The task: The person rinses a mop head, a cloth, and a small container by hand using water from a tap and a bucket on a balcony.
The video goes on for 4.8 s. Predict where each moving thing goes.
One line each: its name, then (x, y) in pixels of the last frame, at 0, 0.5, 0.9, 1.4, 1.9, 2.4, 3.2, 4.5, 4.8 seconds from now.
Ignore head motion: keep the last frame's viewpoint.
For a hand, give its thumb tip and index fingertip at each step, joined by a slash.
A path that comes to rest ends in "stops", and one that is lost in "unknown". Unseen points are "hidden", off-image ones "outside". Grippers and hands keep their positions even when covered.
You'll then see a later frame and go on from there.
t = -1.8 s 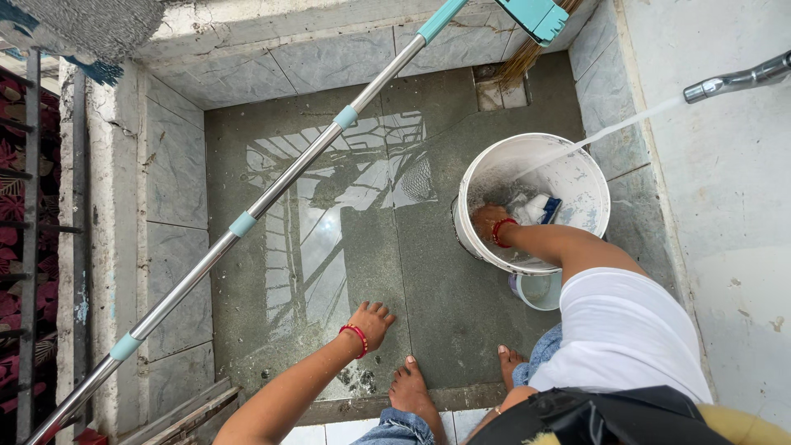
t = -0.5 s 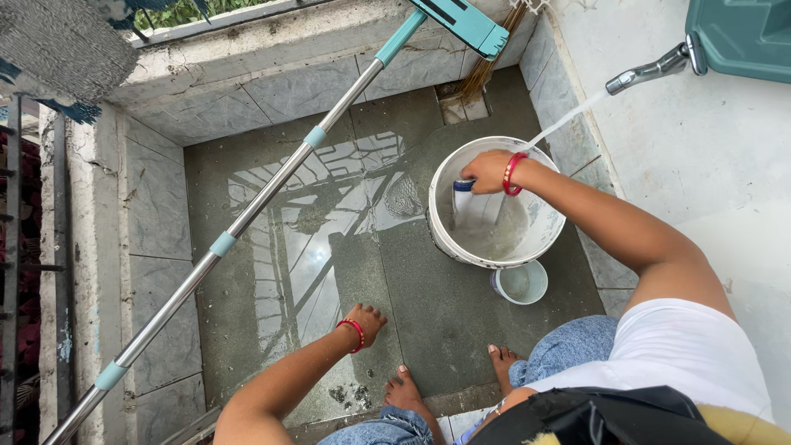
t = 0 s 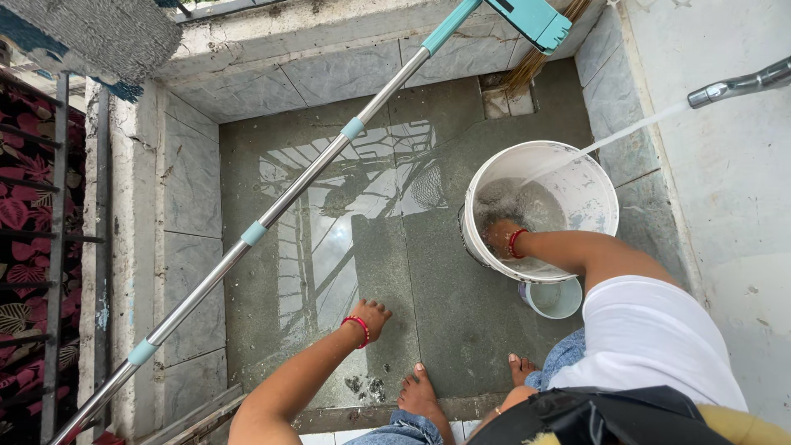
gray mop pad with white and blue backing: (497, 220) (507, 212) (496, 219) (446, 206) (316, 189) (325, 189) (325, 201) (307, 204) (307, 204)
small purple-labeled plastic tub: (551, 294) (551, 294) (551, 294) (551, 294) (551, 294) (551, 294) (551, 294) (527, 303) (466, 345)
left hand: (374, 328)/(386, 315) (372, 327)/(397, 300) (372, 330)/(398, 305) (396, 311)/(418, 282) (388, 323)/(407, 293) (387, 311)/(400, 284) (301, 188)/(295, 192) (366, 268)/(371, 258) (375, 285)/(379, 273)
right hand: (490, 238)/(491, 233) (500, 223)/(504, 220) (486, 212)/(489, 207) (426, 147)/(418, 123) (341, 185)/(310, 149) (447, 201)/(429, 169) (489, 207)/(476, 181) (536, 328)/(534, 320) (478, 325)/(473, 325)

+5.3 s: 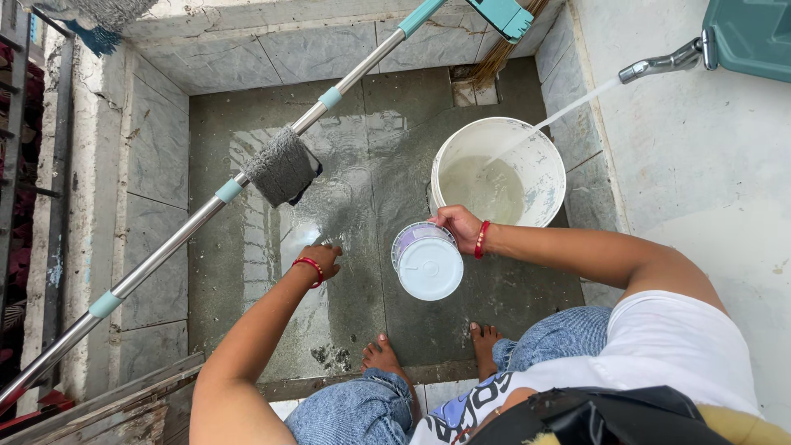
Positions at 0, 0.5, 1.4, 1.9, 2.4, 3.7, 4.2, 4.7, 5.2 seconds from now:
small purple-labeled plastic tub: (428, 260) (494, 193) (469, 195) (474, 178) (417, 232) (297, 303) (284, 310) (282, 289) (269, 290)
large white plastic bucket: (498, 178) (498, 178) (498, 178) (498, 178) (498, 178) (450, 243) (420, 213) (415, 152) (406, 166)
left hand: (338, 268)/(338, 253) (345, 271)/(346, 257) (338, 285)/(338, 273) (356, 280)/(355, 269) (391, 187)/(414, 200) (319, 275)/(306, 268) (306, 279)/(292, 275) (305, 258)/(291, 254) (290, 258)/(276, 255)
right hand: (438, 221)/(425, 229) (473, 188)/(472, 178) (470, 210)/(462, 198) (490, 145)/(481, 157) (426, 185)/(418, 194) (415, 211)/(387, 204) (387, 194)/(359, 188) (438, 147)/(421, 136) (409, 198)/(397, 193)

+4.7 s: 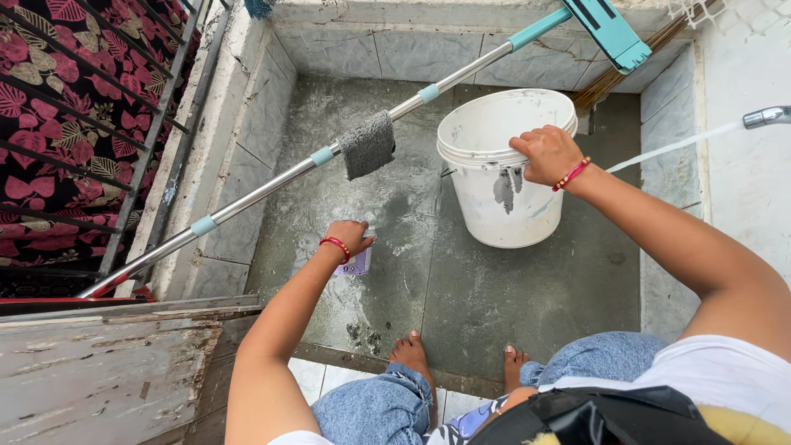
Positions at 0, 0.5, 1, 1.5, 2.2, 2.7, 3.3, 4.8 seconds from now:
small purple-labeled plastic tub: (353, 257) (341, 256) (328, 278) (312, 290) (322, 255) (349, 246) (388, 238) (453, 216)
large white plastic bucket: (507, 168) (495, 179) (493, 161) (495, 212) (456, 217) (513, 209) (600, 211) (610, 220)
left hand: (373, 241)/(361, 234) (359, 238)/(347, 232) (343, 258)/(332, 252) (324, 265)/(311, 262) (328, 228)/(315, 226) (358, 221)/(346, 218) (404, 228)/(395, 220) (436, 236)/(439, 230)
right hand: (532, 167)/(518, 153) (489, 209)/(480, 201) (513, 167)/(500, 158) (432, 226)/(434, 224) (417, 278)/(419, 277) (493, 217)/(495, 218) (593, 262)/(591, 254) (572, 270)/(571, 258)

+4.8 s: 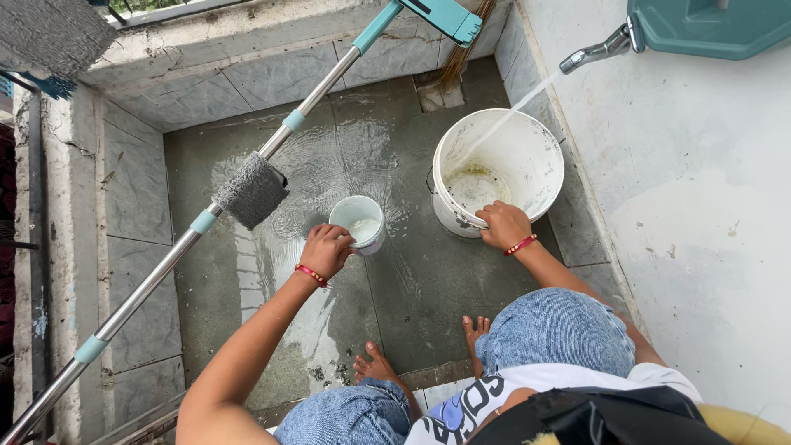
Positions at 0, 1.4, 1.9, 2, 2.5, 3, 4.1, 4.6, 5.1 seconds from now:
small purple-labeled plastic tub: (358, 225) (470, 192) stops
left hand: (351, 251)/(352, 243) (396, 214)/(397, 200) (398, 199)/(400, 202) (402, 189)/(405, 190) (393, 185)/(400, 192) (397, 187)/(404, 194) (383, 204)/(393, 205) (374, 220)/(381, 222) (343, 244)/(344, 244)
right hand: (484, 230)/(480, 219) (500, 110)/(494, 108) (478, 92)/(474, 100) (429, 128)/(422, 135) (518, 89)/(515, 93) (437, 124)/(427, 132) (510, 110)/(505, 109) (490, 108)/(488, 115) (383, 292)/(376, 298)

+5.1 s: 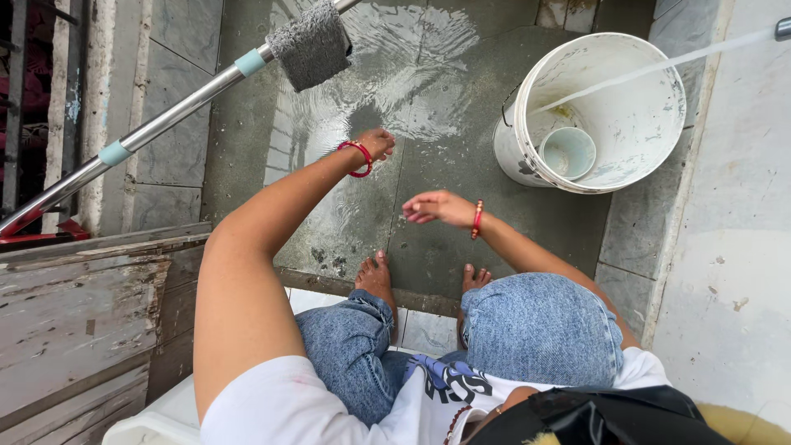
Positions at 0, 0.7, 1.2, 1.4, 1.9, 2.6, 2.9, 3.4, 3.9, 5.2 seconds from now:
small purple-labeled plastic tub: (567, 153) (567, 153) (573, 144) (571, 137) (569, 101) (647, 62) (648, 62) (533, 101) (424, 244) (481, 189)
left hand: (394, 140)/(393, 141) (371, 181)/(378, 172) (361, 181)/(366, 173) (360, 183)/(364, 174) (358, 181)/(363, 173) (365, 191)/(369, 184) (365, 186)/(369, 179) (356, 191)/(362, 183) stops
right hand: (420, 206)/(409, 209) (553, 143)/(567, 135) (546, 165)/(554, 166) (542, 151)/(551, 148) (576, 123)/(576, 110) (633, 108)/(636, 96) (639, 109)/(643, 95) (550, 158)/(527, 150) (431, 279)/(429, 278) (518, 218)/(490, 211)

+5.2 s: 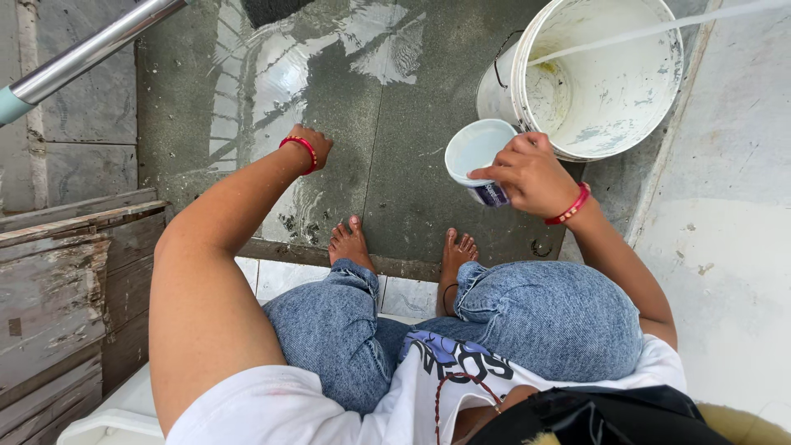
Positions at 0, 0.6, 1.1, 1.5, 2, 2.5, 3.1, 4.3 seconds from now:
small purple-labeled plastic tub: (484, 161) (538, 76) stops
left hand: (317, 157)/(323, 147) (321, 157)/(328, 148) (348, 136)/(350, 131) (404, 105)/(410, 112) (390, 92)/(384, 119) (414, 115)/(415, 131) (448, 162)/(451, 157) (368, 90)/(378, 65)
right hand: (506, 187)/(477, 180) (616, 64)/(614, 52) outside/(644, 2) (476, 63)/(457, 71) outside (455, 69)/(457, 92) (429, 129)/(406, 126) (421, 153)/(413, 137)

